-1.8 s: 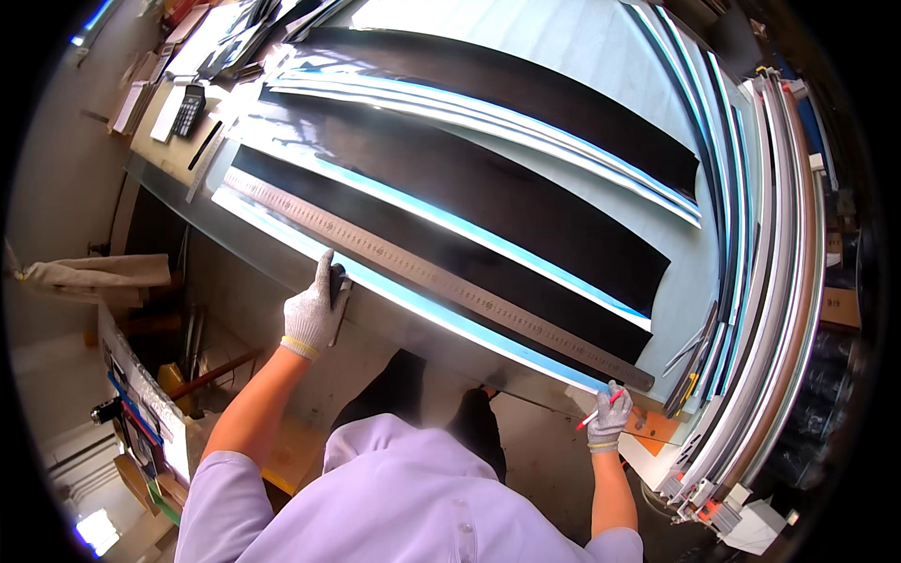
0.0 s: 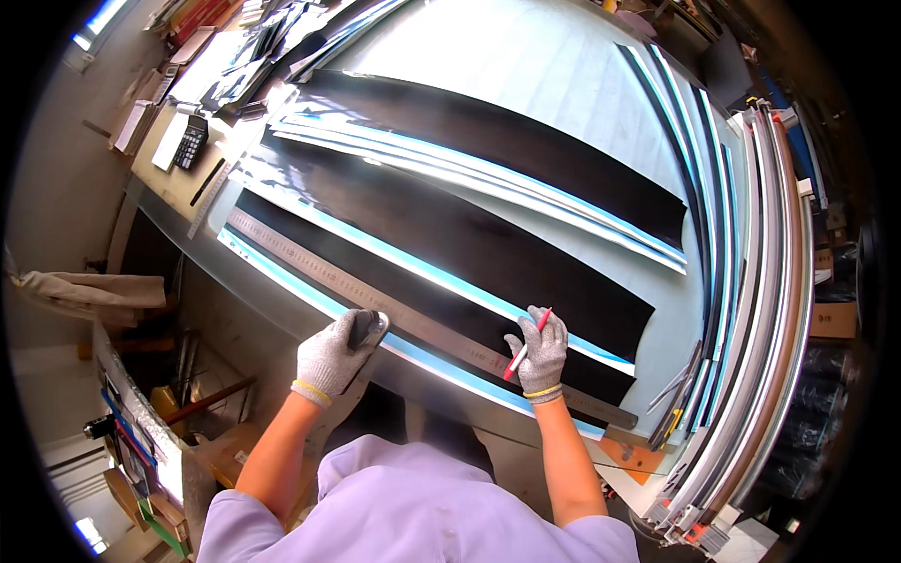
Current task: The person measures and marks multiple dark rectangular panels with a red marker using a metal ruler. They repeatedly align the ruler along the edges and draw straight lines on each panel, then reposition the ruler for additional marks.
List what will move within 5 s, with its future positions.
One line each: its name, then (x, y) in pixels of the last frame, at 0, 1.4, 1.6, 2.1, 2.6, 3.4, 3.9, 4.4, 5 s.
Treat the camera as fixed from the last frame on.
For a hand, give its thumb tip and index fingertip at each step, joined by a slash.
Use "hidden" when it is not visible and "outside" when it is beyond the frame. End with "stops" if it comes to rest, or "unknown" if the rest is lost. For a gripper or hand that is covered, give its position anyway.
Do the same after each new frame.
red and white marker pen: (527, 345) (350, 256) (350, 253) (550, 343) stops
black and silver stapler: (369, 335) (299, 235) (301, 232) (326, 235) (482, 312) (486, 313) hidden hidden hidden
left hand: (374, 340)/(361, 318) (309, 246)/(300, 194) (307, 242)/(300, 188) (332, 236)/(324, 197) (461, 305)/(464, 262) (465, 306)/(467, 267) (468, 307)/(467, 269) (477, 310)/(474, 271) (476, 311)/(475, 271)
right hand: (512, 337)/(525, 321) (344, 255)/(339, 233) (355, 255)/(351, 234) (550, 330)/(561, 323) (538, 326)/(545, 316) (540, 326)/(547, 316) (543, 330)/(544, 323) stops

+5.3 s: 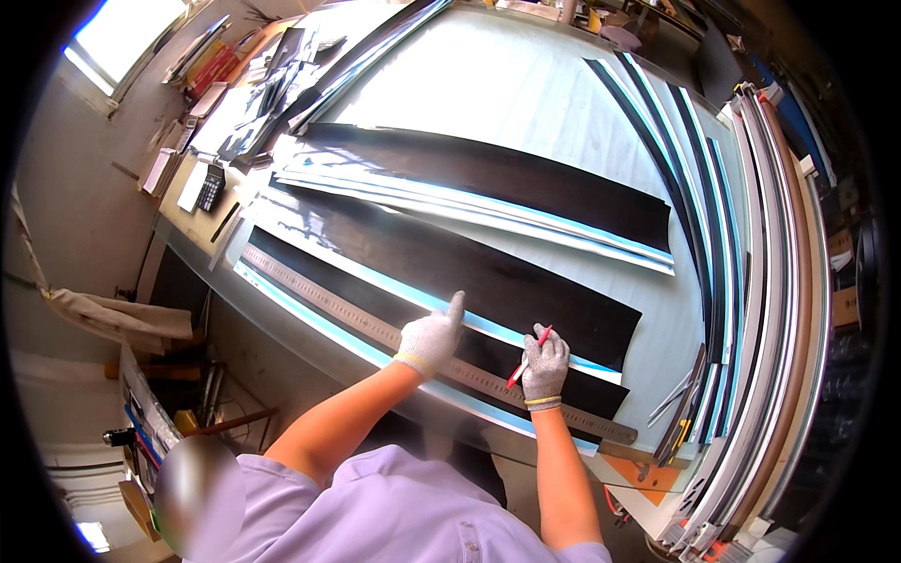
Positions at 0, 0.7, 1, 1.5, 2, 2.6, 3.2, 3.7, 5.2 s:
red and white marker pen: (528, 358) (548, 358) (563, 360) (502, 368) (454, 409) (609, 431) (609, 425) (538, 397) (653, 419)
long steel ruler: (436, 363) (436, 363) (436, 363) (436, 363) (436, 363) (445, 359) (438, 361) (473, 377) (577, 132)
black and silver stapler: hidden (354, 301) (232, 253) (230, 205) (221, 215) stops
left hand: (458, 329)/(455, 292) (368, 301)/(355, 286) (241, 246)/(228, 236) (233, 198)/(223, 186) (348, 304)/(357, 281) (429, 369)/(439, 336) (438, 366)/(431, 354) (459, 379)/(456, 350) (393, 197)/(395, 168)
right hand: (528, 347)/(529, 339) (547, 351)/(547, 336) (564, 361)/(563, 344) (496, 352)/(506, 349) (447, 389)/(457, 399) (597, 433)/(609, 413) (603, 429)/(608, 419) (532, 393)/(543, 375) (645, 397)/(667, 391)

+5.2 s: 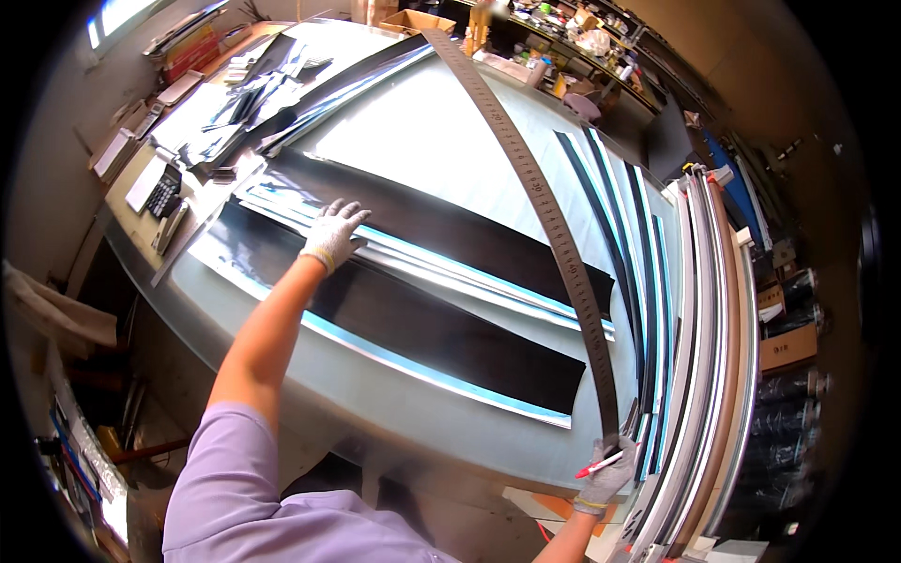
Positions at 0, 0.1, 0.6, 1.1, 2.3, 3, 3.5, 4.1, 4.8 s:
red and white marker pen: (600, 464) (593, 470) (586, 474) (564, 484) (525, 521) (534, 509) (485, 479) (466, 449) (439, 425)
long steel ruler: (542, 204) (551, 207) (628, 214) (589, 220) (591, 289) (463, 282) (335, 401) (337, 381) (350, 388)
dark panel with blue edge strip: (443, 232) (446, 237) (453, 250) (449, 241) (455, 228) (350, 400) (350, 395) (346, 392) (349, 399)
left hand: (361, 244)/(368, 215) (361, 249)/(373, 215) (363, 232)/(371, 227) (379, 222)/(376, 208) (475, 242)/(478, 243) (339, 447)/(349, 425) (251, 350)/(227, 329) (251, 344)/(228, 315) (244, 299)/(233, 280)
right hand: (592, 446)/(612, 441) (585, 450)/(606, 447) (583, 451)/(597, 448) (559, 461)/(580, 456) (528, 499)/(546, 499) (525, 491)/(540, 487) (480, 476)/(484, 460) (455, 453)/(466, 432) (433, 417)/(448, 403)

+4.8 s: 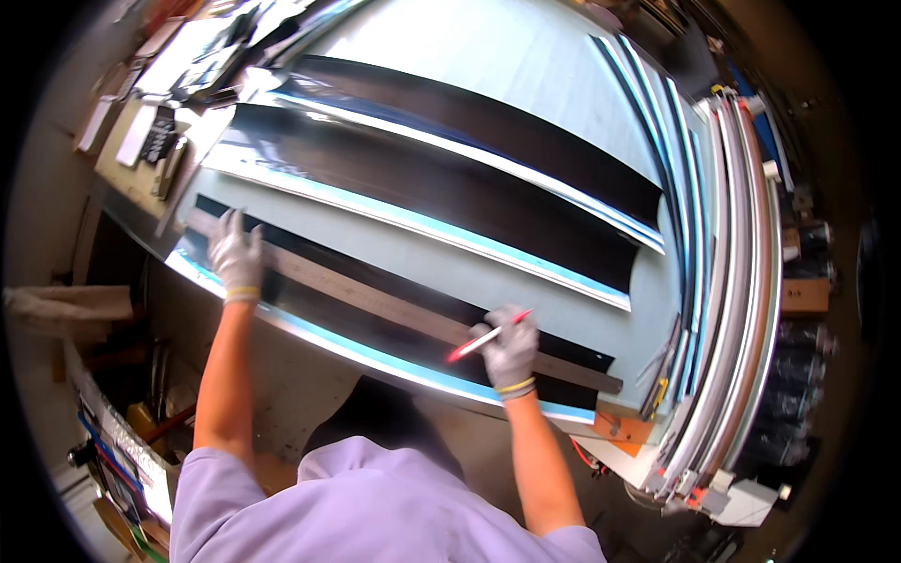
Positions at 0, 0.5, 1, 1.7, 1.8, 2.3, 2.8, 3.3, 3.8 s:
red and white marker pen: (487, 336) (482, 356) (492, 356) (267, 268) (271, 271) (319, 301) (359, 311) (358, 310) (351, 309)
long steel ruler: (387, 305) (425, 316) (414, 304) (274, 246) (265, 244) (278, 260) (286, 261) stops
left hand: (254, 228)/(239, 209) (236, 246)/(216, 226) (246, 250)/(230, 228) (228, 263)/(209, 234) (231, 265)/(211, 234) (235, 267)/(209, 230) (228, 264)/(205, 228) (226, 262)/(209, 228) (219, 258)/(204, 223)
right hand: (480, 328)/(496, 310) (474, 346)/(490, 337) (485, 343)/(500, 336) (266, 263)/(260, 247) (272, 264)/(264, 249) (319, 292)/(316, 276) (357, 302)/(360, 284) (355, 300)/(358, 282) (346, 297)/(352, 283)

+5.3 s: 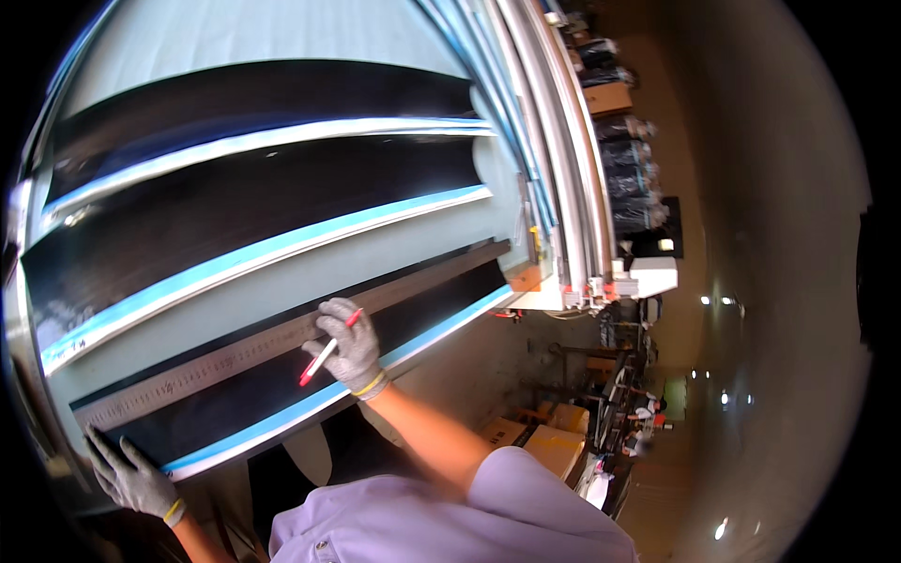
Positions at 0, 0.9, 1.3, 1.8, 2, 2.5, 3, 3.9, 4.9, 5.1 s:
red and white marker pen: (329, 348) (326, 341) (332, 342) (188, 410) (196, 405) (202, 402) (198, 404) stops
long steel ruler: (296, 335) (296, 330) (260, 344) (211, 357) (225, 349) (241, 333) (239, 333) (235, 330) (228, 331) (225, 330)
left hand: (114, 441)/(85, 427) (117, 436)/(88, 422) (124, 441)/(92, 427) (157, 437)/(111, 424) (159, 436)/(119, 423) (146, 440)/(119, 428) (145, 440)/(118, 428) (153, 435)/(121, 422) (146, 438)/(113, 426) (146, 437)/(113, 424)
right hand: (306, 346)/(319, 320) (305, 341)/(321, 318) (308, 339)/(322, 315) (177, 403)/(161, 395) (188, 396)/(167, 389) (199, 391)/(172, 389) (188, 393)/(175, 387) stops

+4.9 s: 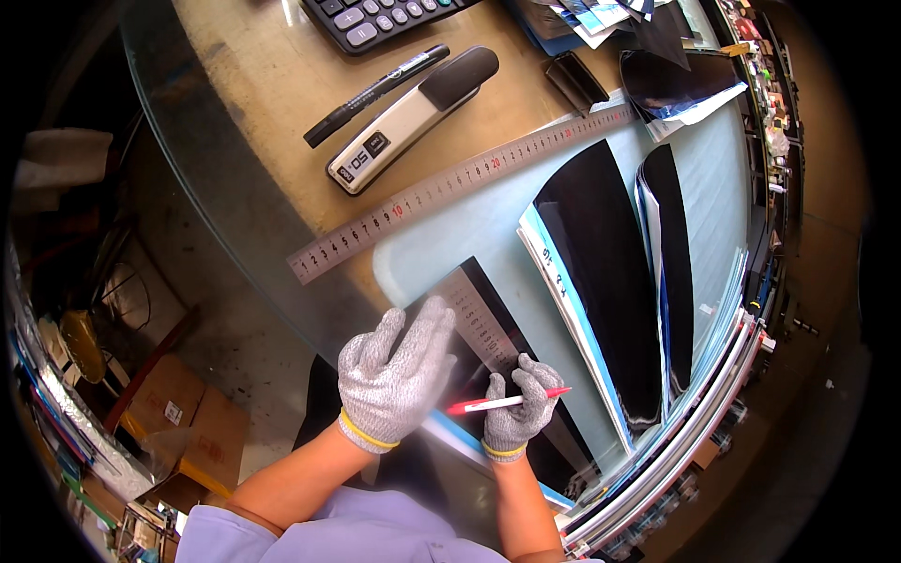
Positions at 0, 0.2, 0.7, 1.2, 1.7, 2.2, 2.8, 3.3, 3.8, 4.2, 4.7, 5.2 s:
red and white marker pen: (507, 401) (508, 400) (498, 384) (555, 503) (581, 504) (589, 482) (588, 483) (587, 483) (589, 482) (591, 478) (593, 476) (567, 472)
long steel ruler: (504, 360) (504, 358) (497, 352) (589, 460) (578, 459) (552, 443) (528, 430) (508, 419) (493, 406) (484, 392) (483, 341) (483, 341)
left hand: (432, 354)/(447, 317) (432, 353)/(447, 316) (427, 341)/(439, 299) (331, 236)/(334, 189) (549, 471)/(576, 459) (543, 468)/(568, 457) (541, 469)/(566, 458) (541, 468)/(565, 458) (540, 468)/(566, 457) (542, 466)/(567, 457) (550, 472)/(572, 460) (311, 250)/(284, 220)
right hand: (490, 375)/(513, 375) (491, 374)/(513, 373) (480, 361)/(504, 359) (560, 483)/(578, 467) (583, 494)/(586, 491) (589, 471)/(592, 471) (588, 469)/(592, 471) (586, 469)/(591, 472) (590, 469)/(593, 473) (594, 466)/(593, 465) (597, 467)/(597, 455) (572, 456)/(576, 447)

